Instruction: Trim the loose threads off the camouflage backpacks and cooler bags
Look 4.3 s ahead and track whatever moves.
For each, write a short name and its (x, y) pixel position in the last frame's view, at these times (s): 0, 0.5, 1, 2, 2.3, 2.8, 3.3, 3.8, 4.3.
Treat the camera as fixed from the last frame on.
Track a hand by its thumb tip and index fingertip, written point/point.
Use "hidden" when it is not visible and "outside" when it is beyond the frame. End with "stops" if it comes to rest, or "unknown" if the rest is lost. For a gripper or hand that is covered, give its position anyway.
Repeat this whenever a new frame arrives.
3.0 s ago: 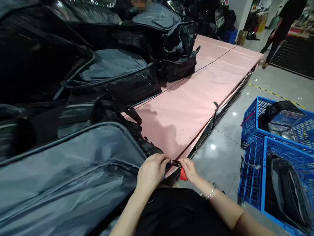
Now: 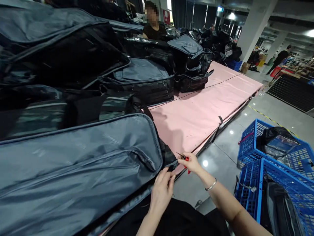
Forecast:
camouflage backpack with gray lining: (78, 161) (77, 168) (77, 169) (70, 169) (69, 165) (68, 170) (69, 170) (66, 172) (62, 175)
red-handled thread snips: (186, 160) (189, 171) (189, 181) (185, 165) (185, 163) (183, 161) (184, 164) (178, 165) (185, 165)
left hand: (174, 176)/(175, 176) (172, 177)/(173, 180) (172, 177)/(173, 179) (171, 174)/(170, 168) (167, 168)/(176, 159) (166, 158)/(167, 164) (165, 160)/(167, 165) stops
right hand: (177, 160)/(179, 162) (186, 163)/(184, 167) (185, 167)/(182, 177) (178, 164)/(180, 161) (181, 162)/(178, 160) (174, 165)/(175, 162) (176, 163)/(175, 163) (173, 166)/(173, 164) (181, 160)/(180, 162)

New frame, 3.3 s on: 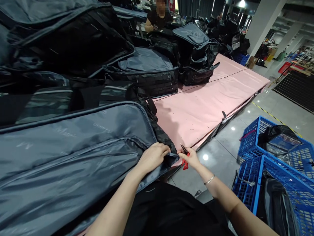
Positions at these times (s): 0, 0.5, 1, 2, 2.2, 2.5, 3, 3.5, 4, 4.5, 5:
camouflage backpack with gray lining: (78, 154) (76, 156) (72, 158) (64, 166) (66, 167) stops
red-handled thread snips: (186, 156) (180, 156) (187, 157) (182, 159) (187, 159) (182, 158) (180, 155) (180, 154) (181, 153) (183, 157) (187, 155)
left hand: (168, 150)/(170, 155) (168, 151)/(170, 155) (167, 151)/(170, 155) (167, 152)/(169, 156) (167, 151)/(169, 155) (167, 151)/(169, 155) (167, 151)/(169, 155) (167, 152)/(170, 155) (167, 152)/(170, 155) (167, 151)/(169, 155) (162, 162)/(167, 159)
right hand: (178, 154)/(177, 154) (176, 157)/(175, 155) (183, 152)/(182, 154) (177, 154)/(177, 157) (184, 155)/(182, 155) (182, 160)/(181, 154) (181, 155)/(177, 153) (180, 154)/(176, 153) (182, 153)/(178, 153) (174, 156)/(176, 156) (178, 153)/(180, 154)

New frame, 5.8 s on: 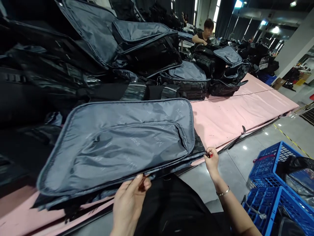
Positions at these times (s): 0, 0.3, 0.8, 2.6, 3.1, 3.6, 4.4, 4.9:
camouflage backpack with gray lining: (127, 144) (123, 142) (135, 141) (144, 159) (140, 161) (141, 163) (143, 159) (148, 148)
red-handled thread snips: (209, 155) (196, 173) (197, 164) (207, 159) (206, 160) (214, 156) (158, 190) (150, 208)
left hand: (145, 174)/(142, 180) (146, 176)/(145, 180) (124, 182)/(122, 190) (66, 209)/(71, 214) unknown
right hand: (206, 155)/(207, 155) (191, 162)/(193, 166) (194, 153)/(191, 159) (197, 148)/(198, 149) (200, 160)/(199, 160) (204, 152)/(205, 156) (136, 201)/(126, 191) (136, 209)/(131, 205)

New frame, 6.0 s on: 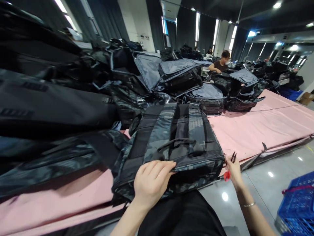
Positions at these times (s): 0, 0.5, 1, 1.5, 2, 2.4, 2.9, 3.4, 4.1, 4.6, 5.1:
camouflage backpack with gray lining: (169, 146) (162, 151) (155, 152) (162, 148) (165, 147) (167, 144) (164, 149) stops
red-handled thread snips: (230, 165) (212, 183) (207, 181) (211, 179) (221, 179) (214, 161) (210, 168) (165, 180) (164, 182) (166, 180) (172, 176)
left hand: (170, 168)/(174, 165) (132, 197)/(115, 198) (192, 195)/(191, 204) (173, 190)/(176, 192) (133, 174)/(136, 156) (125, 165)/(126, 155) (148, 202)/(156, 195) (162, 192)/(165, 198) (162, 196)/(166, 188) (161, 197)/(166, 189) (157, 194)/(150, 193)
right hand: (226, 155)/(228, 161) (204, 181)/(208, 174) (198, 182)/(202, 179) (204, 173)/(208, 169) (211, 172)/(215, 163) (208, 155)/(208, 158) (205, 171)/(208, 160) (168, 182)/(159, 181) (167, 179)/(161, 183) (169, 178)/(163, 180) (172, 177)/(165, 176)

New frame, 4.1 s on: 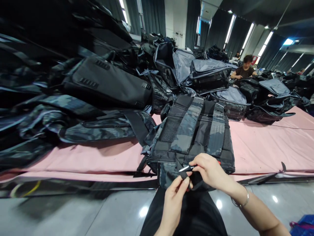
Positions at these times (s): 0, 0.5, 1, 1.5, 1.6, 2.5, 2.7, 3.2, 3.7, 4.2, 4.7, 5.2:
red-handled thread snips: (192, 168) (194, 167) (199, 165) (197, 169) (196, 170) (229, 185) (225, 190) (220, 189) (219, 189) (214, 188) (234, 184) (217, 193)
left hand: (189, 180)/(190, 175) (188, 180)/(190, 175) (183, 177)/(176, 174) (184, 179)/(183, 172) (184, 179)/(183, 173) (209, 181)/(208, 177) (205, 181)/(203, 177) (207, 184)/(206, 180) (208, 184)/(206, 181) (209, 187)/(209, 184) (204, 182)/(202, 179) (206, 185)/(204, 181)
right hand: (195, 166)/(190, 168) (196, 166)/(191, 166) (200, 166)/(194, 163) (198, 171)/(192, 167) (196, 171)/(191, 168) (228, 187)/(227, 180) (221, 192)/(221, 184) (218, 193)/(218, 183) (216, 193)/(217, 184) (216, 179)/(213, 192) (234, 178)/(229, 177) (214, 196)/(214, 191)

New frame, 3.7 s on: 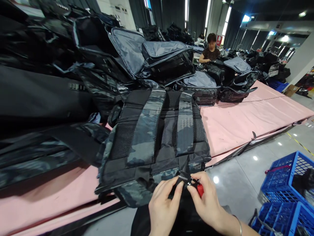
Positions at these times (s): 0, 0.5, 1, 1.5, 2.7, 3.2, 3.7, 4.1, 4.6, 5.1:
red-handled thread snips: (194, 184) (190, 184) (207, 173) (194, 187) (192, 186) (193, 182) (192, 181) (194, 182) (192, 185) (198, 180)
left hand: (181, 185)/(180, 180) (182, 187)/(184, 182) (176, 184)/(176, 180) (178, 186)/(177, 182) (173, 188)/(170, 180) (174, 188)/(173, 183) (178, 182)/(182, 176) (172, 181)/(173, 181) (167, 183)/(171, 184) (160, 189)/(167, 188)
right hand: (192, 188)/(191, 180) (189, 175)/(191, 187) (205, 168)/(202, 168) (190, 192)/(190, 187) (189, 192)/(187, 185) (188, 182)/(188, 180) (184, 177)/(187, 181) (187, 179)/(186, 179) (189, 190)/(187, 183) (194, 185)/(194, 182)

